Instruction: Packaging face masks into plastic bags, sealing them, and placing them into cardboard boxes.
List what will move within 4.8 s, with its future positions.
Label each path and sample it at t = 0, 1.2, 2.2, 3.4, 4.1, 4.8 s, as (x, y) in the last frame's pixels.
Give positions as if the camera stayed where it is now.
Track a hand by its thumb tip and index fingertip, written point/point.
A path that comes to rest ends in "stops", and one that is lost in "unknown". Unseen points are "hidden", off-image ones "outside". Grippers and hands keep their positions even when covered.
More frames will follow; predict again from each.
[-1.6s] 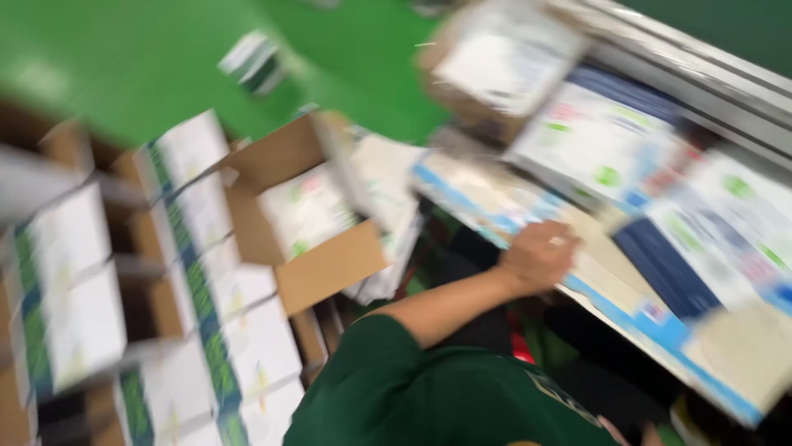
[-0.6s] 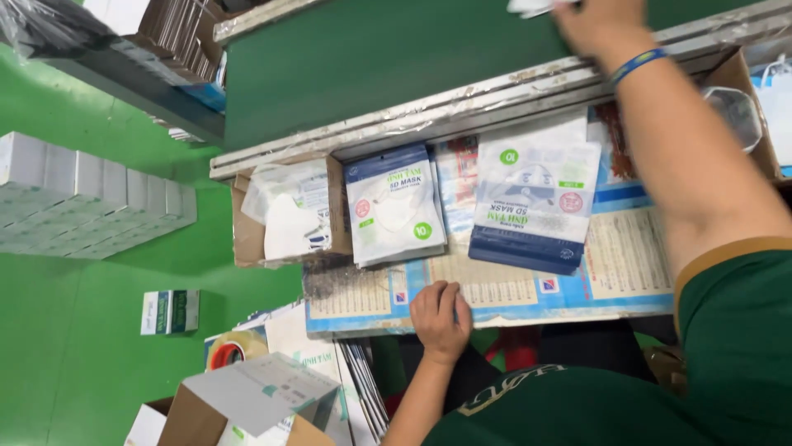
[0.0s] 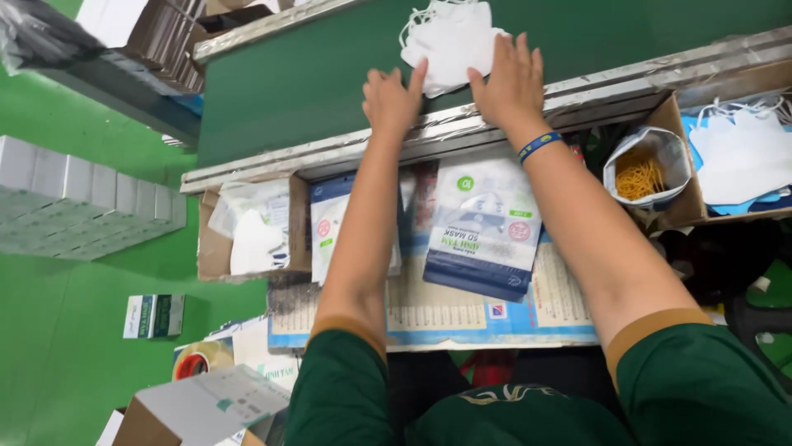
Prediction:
stack of white face masks: (453, 45) (433, 279) (421, 358) (499, 341) (494, 334) (430, 295)
white and navy mask pouch: (485, 225) (485, 225) (485, 225) (487, 244) (490, 249) (487, 282)
left hand: (430, 65)/(407, 71) (432, 317)/(407, 274) (401, 333)/(406, 314) (498, 324)/(495, 300) (485, 325)/(489, 297) (433, 282)/(437, 265)
right hand: (473, 64)/(504, 25) (444, 312)/(440, 278) (490, 296)/(485, 282) (501, 251)/(505, 249) (476, 248)/(464, 247) (446, 310)/(439, 278)

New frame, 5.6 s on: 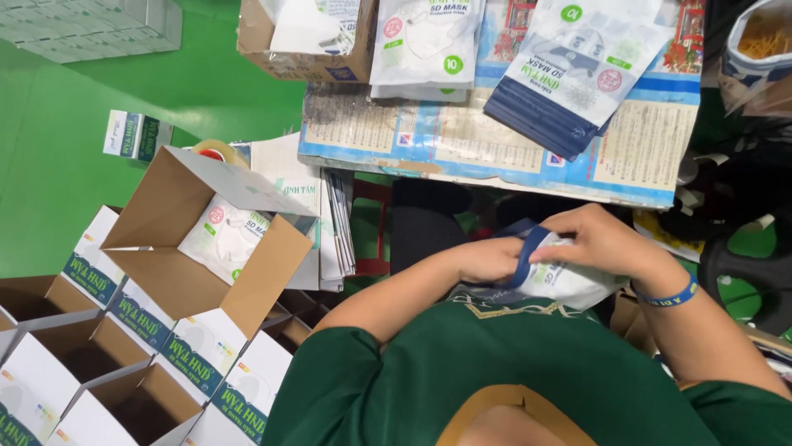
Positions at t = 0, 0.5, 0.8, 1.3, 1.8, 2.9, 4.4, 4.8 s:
white and navy mask pouch: (557, 270) (545, 230) (499, 170) (424, 24) (438, 20) stops
left hand: (532, 266)/(546, 261) (516, 210)/(509, 203) (475, 145)/(470, 129) (383, 132)/(373, 110) (401, 122)/(398, 111) (408, 122)/(406, 119) (416, 132)/(415, 128) outside
right hand: (539, 257)/(533, 234) (547, 208)/(547, 201) (529, 182)/(526, 162) (463, 40)/(476, 23) (618, 135)/(630, 117) (613, 145)/(635, 124) outside outside

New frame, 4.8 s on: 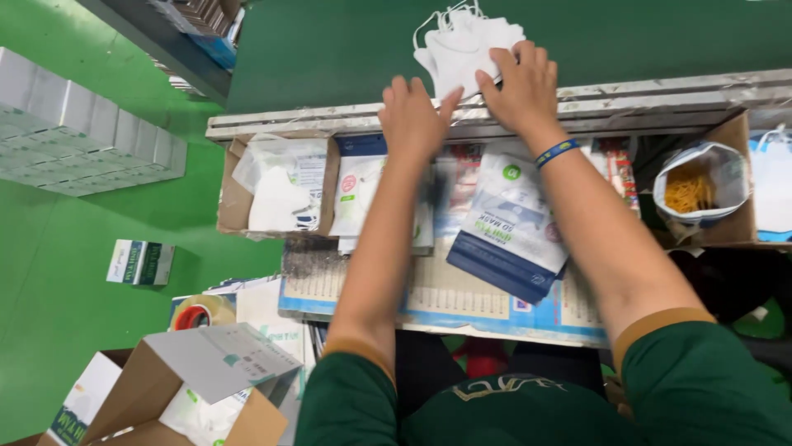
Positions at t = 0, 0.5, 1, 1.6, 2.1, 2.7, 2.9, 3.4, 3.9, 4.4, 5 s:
stack of white face masks: (468, 52) (485, 102) (464, 301) (433, 362) (499, 325) (486, 304) (477, 315) (451, 283) hidden hidden hidden
white and navy mask pouch: (510, 225) (510, 225) (510, 225) (510, 225) (532, 223) (518, 256) (507, 267) (512, 313) (486, 432) (459, 445) (408, 183)
stack of filled mask pouches: (377, 202) (377, 202) (377, 202) (377, 202) (377, 202) (377, 202) (377, 202) (377, 202) (377, 202) (377, 202) (410, 187)
left hand: (458, 92)/(427, 84) (482, 139)/(434, 86) (452, 297)/(438, 253) (431, 331)/(432, 312) (500, 316)/(504, 256) (468, 300)/(481, 271) (464, 302)/(477, 278) (460, 277)/(468, 266) (515, 394)/(528, 378) (457, 407)/(450, 375) (403, 179)/(377, 160)
right hand: (479, 74)/(491, 51) (529, 99)/(542, 58) (470, 300)/(464, 271) (505, 296)/(506, 278) (520, 249)/(526, 241) (526, 259)/(512, 251) (510, 280)/(501, 266) (459, 323)/(452, 287) (479, 434)/(457, 385) (486, 379)/(494, 373) (431, 128)/(449, 131)

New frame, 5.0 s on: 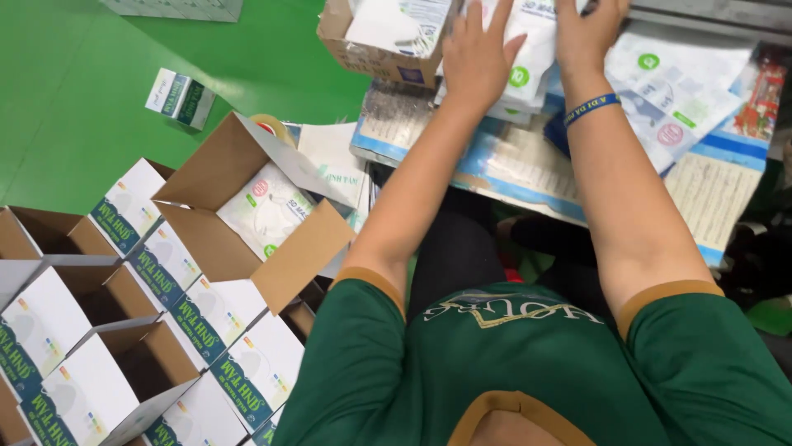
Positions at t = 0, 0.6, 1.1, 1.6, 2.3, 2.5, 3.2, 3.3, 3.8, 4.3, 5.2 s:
stack of filled mask pouches: (514, 59) (524, 73) (488, 144) (238, 193) (263, 193) (262, 200) hidden hidden hidden hidden hidden
white printed cardboard box: (254, 208) (254, 208) (254, 208) (254, 208) (254, 208) (242, 206) (255, 207) (251, 205) (237, 204) (219, 207) (250, 245)
red tape dispenser: (269, 128) (269, 128) (269, 128) (269, 128) (269, 128) (269, 128) (269, 128) (269, 128) (269, 128) (256, 170) (358, 169)
left hand: (522, 37)/(502, 7) (498, 115)/(433, 42) (458, 197)/(417, 132) (206, 210)/(211, 172) (302, 196)/(271, 165) (304, 198)/(274, 171) (315, 278)/(291, 222) (293, 256)/(264, 212) (267, 232)/(206, 220) (260, 241)/(241, 225) (285, 202)/(308, 200)
right hand: outside/(584, 1) (520, 111)/(542, 65) (486, 217)/(478, 151) (436, 270)/(402, 237) (328, 203)/(311, 156) (308, 200)/(274, 171) (296, 190)/(291, 189) (298, 173)/(292, 176) (252, 186)/(278, 174) (286, 180)/(277, 171) (363, 156)/(368, 155)

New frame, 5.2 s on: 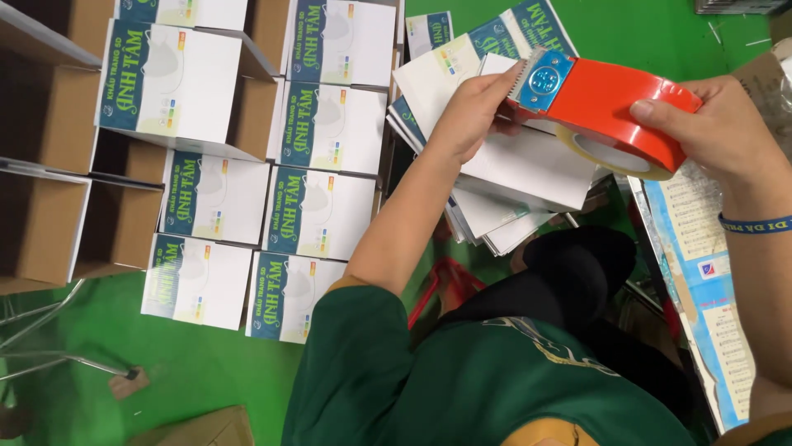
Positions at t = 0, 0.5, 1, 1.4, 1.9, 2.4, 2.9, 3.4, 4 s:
white printed cardboard box: (526, 149) (526, 149) (526, 149) (530, 138) (560, 121) (570, 117) (572, 78) (565, 37) (575, 76)
red tape dispenser: (606, 111) (624, 125) (598, 127) (584, 125) (712, 162) (680, 154) outside outside outside
left hand: (508, 68)/(522, 85) (435, 47)/(443, 63) (446, 83)/(443, 91) (460, 98)/(439, 49) (470, 113)/(454, 57) (484, 111)/(472, 56) (491, 111)/(482, 53) (503, 119)/(482, 47) (481, 89)/(467, 45)
right hand: (640, 111)/(635, 109) (637, 124)/(659, 122) (587, 116)/(640, 122) (570, 113)/(627, 113) (717, 183)/(731, 174) (674, 129)/(705, 146) (622, 35)/(670, 6) (555, 6)/outside (625, 84)/(648, 39)

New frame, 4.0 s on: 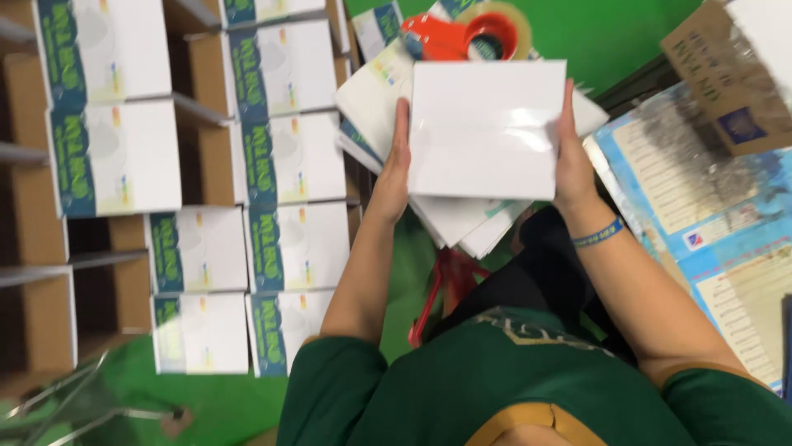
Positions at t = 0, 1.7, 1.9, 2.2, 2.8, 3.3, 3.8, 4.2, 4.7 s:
white printed cardboard box: (486, 129) hidden hidden hidden hidden outside stops
white printed cardboard box: (35, 325) outside (205, 99) (427, 129) (441, 92) stops
stack of white face masks: hidden hidden hidden hidden hidden hidden outside outside (732, 283)
left hand: (413, 143)/(398, 103) outside (111, 221)/(73, 196) (435, 226)/(469, 204) (503, 182)/(485, 149) outside outside outside (711, 266)/(760, 242)

